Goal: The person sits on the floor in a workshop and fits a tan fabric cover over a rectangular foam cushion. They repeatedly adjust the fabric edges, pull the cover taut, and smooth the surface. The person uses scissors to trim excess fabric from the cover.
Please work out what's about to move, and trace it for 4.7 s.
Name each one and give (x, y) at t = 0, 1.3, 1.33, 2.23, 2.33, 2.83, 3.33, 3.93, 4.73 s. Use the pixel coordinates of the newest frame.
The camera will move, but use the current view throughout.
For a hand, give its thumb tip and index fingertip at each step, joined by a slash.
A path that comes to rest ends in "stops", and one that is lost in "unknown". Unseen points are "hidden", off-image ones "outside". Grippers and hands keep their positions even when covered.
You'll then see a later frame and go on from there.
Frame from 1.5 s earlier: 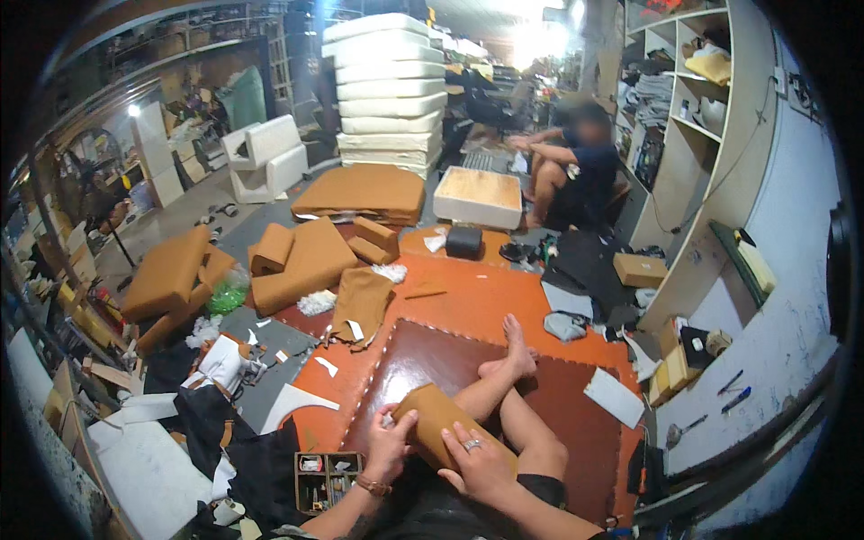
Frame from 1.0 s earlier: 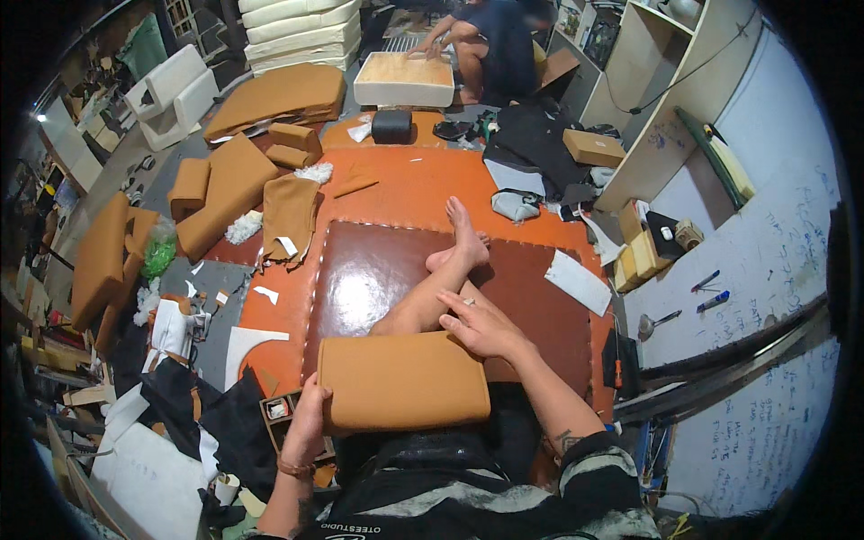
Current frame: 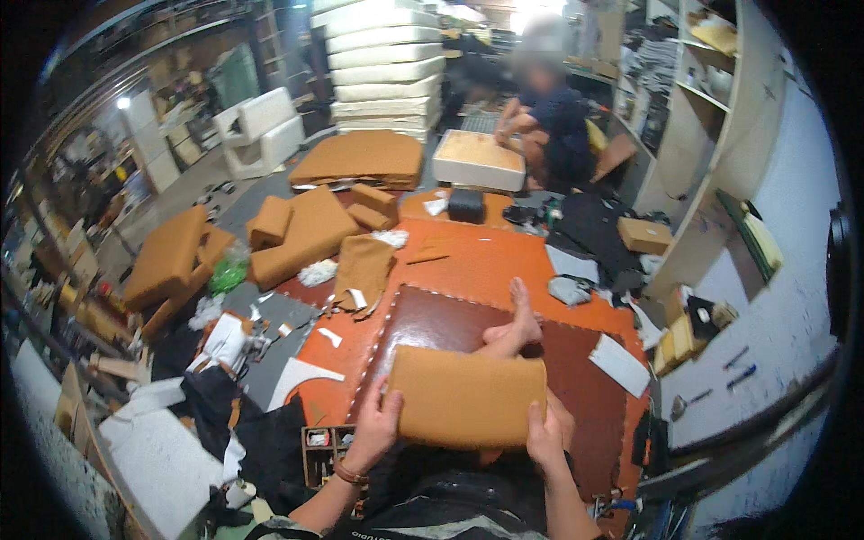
tan upholstered cushion: (467, 398) (425, 375) (411, 371) (305, 221) (331, 210) stops
left hand: (397, 394)/(389, 376) (364, 369)/(342, 338) (359, 363)/(337, 334) (337, 228)/(330, 220) (383, 277)/(379, 271) (422, 415)/(418, 409) (424, 442)/(401, 410) (406, 454)/(385, 441) (357, 404)/(347, 396)
right hand: (533, 401)/(528, 391) (513, 377)/(501, 380) (519, 382)/(515, 383) (547, 450)/(563, 434) (545, 446)/(562, 430) (539, 431)/(558, 416) (513, 389)/(524, 376) (507, 386)/(511, 378) (527, 416)/(536, 404)

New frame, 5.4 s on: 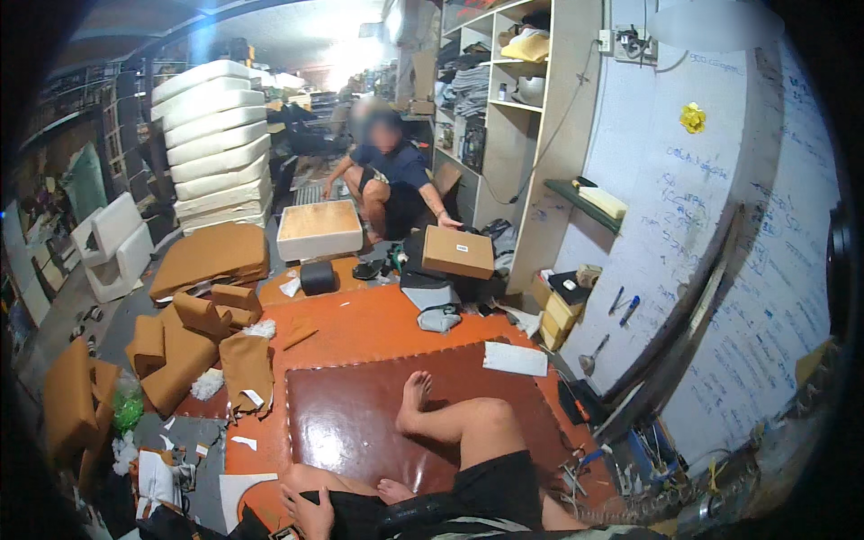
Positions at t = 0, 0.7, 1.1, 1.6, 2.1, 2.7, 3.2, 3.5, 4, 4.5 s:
flat cardboard box: (458, 251) (458, 251) (458, 251) (458, 251) (493, 316) (494, 315) (446, 308) (493, 239) (504, 246) (504, 246)
left hand: (321, 485)/(285, 482) (299, 485)/(270, 488) (294, 482)/(284, 488) (284, 469)/(264, 476) (283, 458)/(261, 463) (286, 453)/(262, 456) (288, 452)/(262, 455) (290, 453)/(262, 455) (295, 470)/(265, 474) (308, 536)/outside
right hand: (509, 481)/(504, 487) (491, 410)/(493, 407) (432, 404)/(430, 397) (433, 369)/(425, 370) (473, 334)/(476, 345) (483, 326)/(484, 337) (462, 323)/(460, 328) (486, 262)/(490, 279) (381, 391)/(380, 394) (358, 477)/(361, 483)

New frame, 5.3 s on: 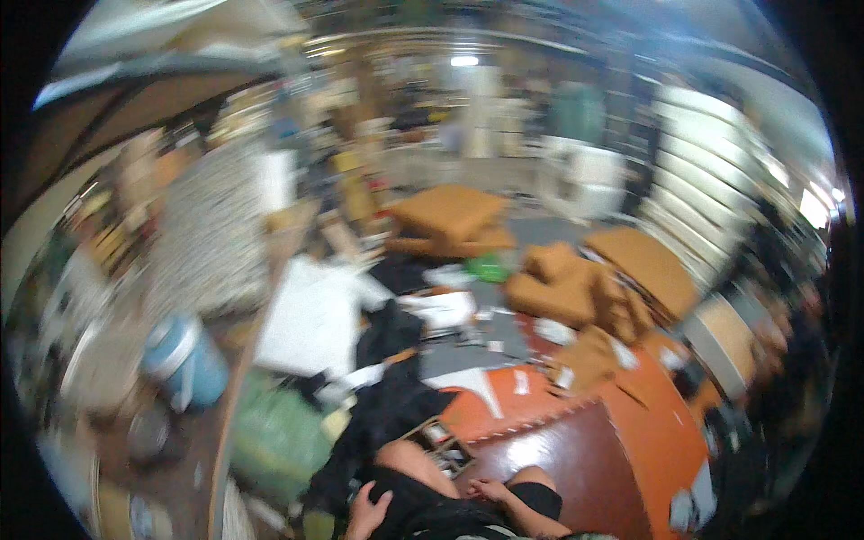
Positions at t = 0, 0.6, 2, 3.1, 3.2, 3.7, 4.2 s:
white L-shaped foam cushion: hidden hidden hidden (554, 461) (559, 457) (583, 454) (578, 457)
left hand: (391, 490)/(375, 481) (352, 480)/(349, 462) unknown
right hand: (471, 480)/(468, 484) (475, 482)/(478, 482) (482, 479)/(484, 476) (545, 529)/(552, 518) (573, 522)/(581, 510) outside outside

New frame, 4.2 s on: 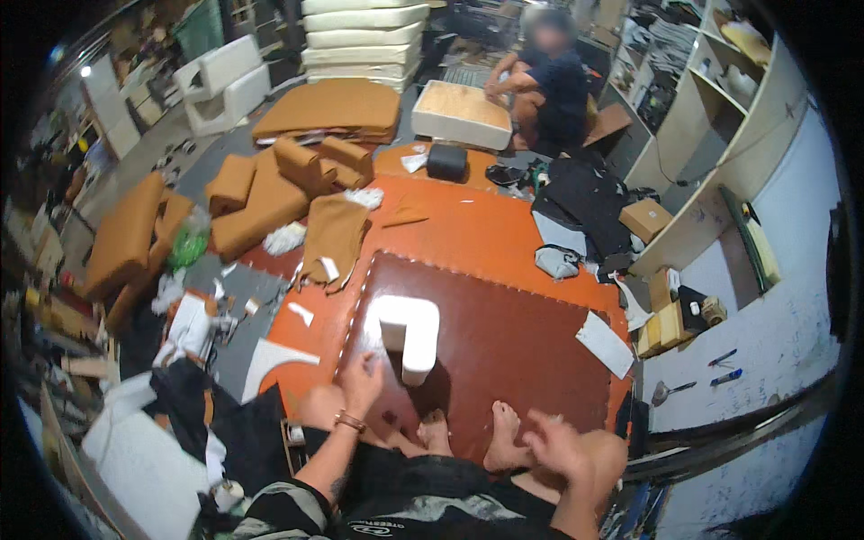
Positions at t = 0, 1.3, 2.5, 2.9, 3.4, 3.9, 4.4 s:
white L-shaped foam cushion: (410, 335) (403, 338) (458, 330) (455, 329) (459, 333) (453, 367) (463, 399)
tan fabric cover: (333, 239) (333, 239) (333, 239) (330, 234) (338, 341) (344, 343) (385, 363)
left hand: (378, 359)/(373, 355) (337, 482)/(334, 481) (354, 305)/(351, 294) (337, 281)/(328, 271) (287, 327)/(291, 307) (298, 346)/(293, 340) (274, 411)/(259, 404)
right hand: (528, 437)/(532, 416) (416, 350)/(450, 305) (474, 347)/(496, 307) (466, 345)/(490, 309) (468, 339)/(499, 307) (453, 382)/(488, 346) (426, 350)/(485, 295)

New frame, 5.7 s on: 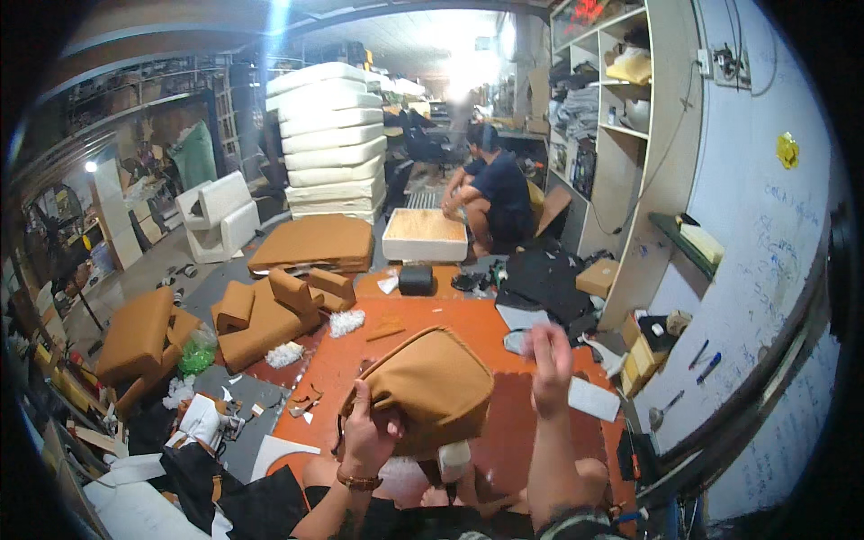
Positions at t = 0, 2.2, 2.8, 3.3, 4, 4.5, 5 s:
white L-shaped foam cushion: (454, 460) (454, 460) (454, 460) (454, 460) (466, 477) (447, 324) (436, 403)
tan fabric cover: (425, 389) (420, 425) (429, 416) (444, 426) (445, 414) (456, 425) (446, 457)
left hand: (360, 381)/(391, 383) (391, 440)/(405, 448) (398, 432)/(404, 434) (408, 442)/(414, 442) (398, 457)/(411, 456) (405, 405)/(418, 401) (420, 430)/(426, 430)
right hand: (530, 336)/(522, 328) (468, 438)/(463, 443) (469, 449)/(466, 453) (476, 474)/(473, 468) (491, 449)/(473, 455) (514, 372)/(493, 378) (487, 416)/(468, 422)

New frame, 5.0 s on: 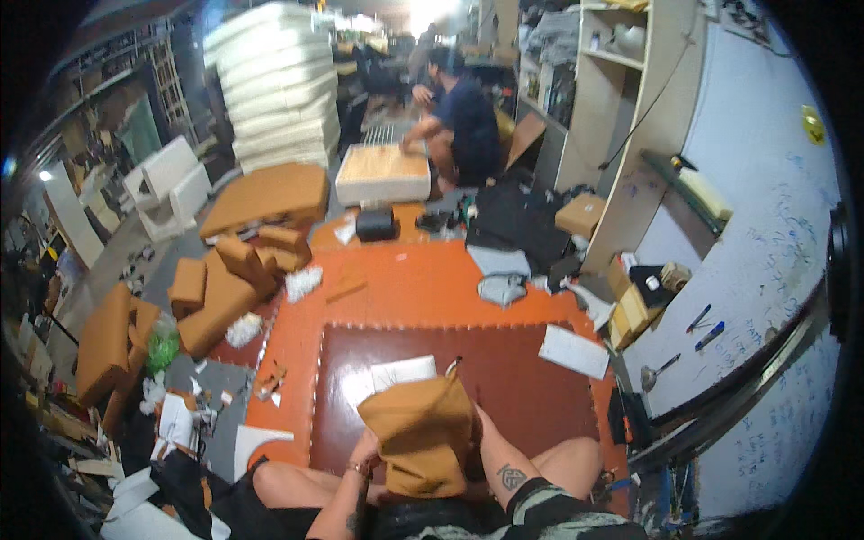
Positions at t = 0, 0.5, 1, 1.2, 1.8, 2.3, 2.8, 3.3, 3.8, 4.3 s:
white L-shaped foam cushion: (402, 374) (397, 396) (397, 396) (397, 396) (397, 396) (411, 419) (425, 441) (439, 463) (426, 450) (420, 438)
tan fabric cover: (421, 432) (408, 445) (396, 448) (405, 450) (398, 445) (401, 442) (406, 438) (413, 398) (390, 400) (388, 388)
left hand: (386, 414)/(394, 411) (376, 418)/(383, 417) (372, 414)/(378, 414) (377, 414)/(383, 414) (371, 396)/(373, 394) (373, 388)/(379, 393) (377, 409)/(383, 412) (393, 418)/(404, 422) (379, 416)/(379, 420) (395, 411)/(389, 399)
right hand: (462, 382)/(441, 388) (435, 402)/(429, 406) (429, 391)/(423, 393) (427, 389)/(422, 388) (430, 386)/(434, 389) (434, 391)/(433, 397) (449, 407)/(450, 409) (444, 432)/(443, 427) (430, 419)/(429, 409) (433, 396)/(435, 388)

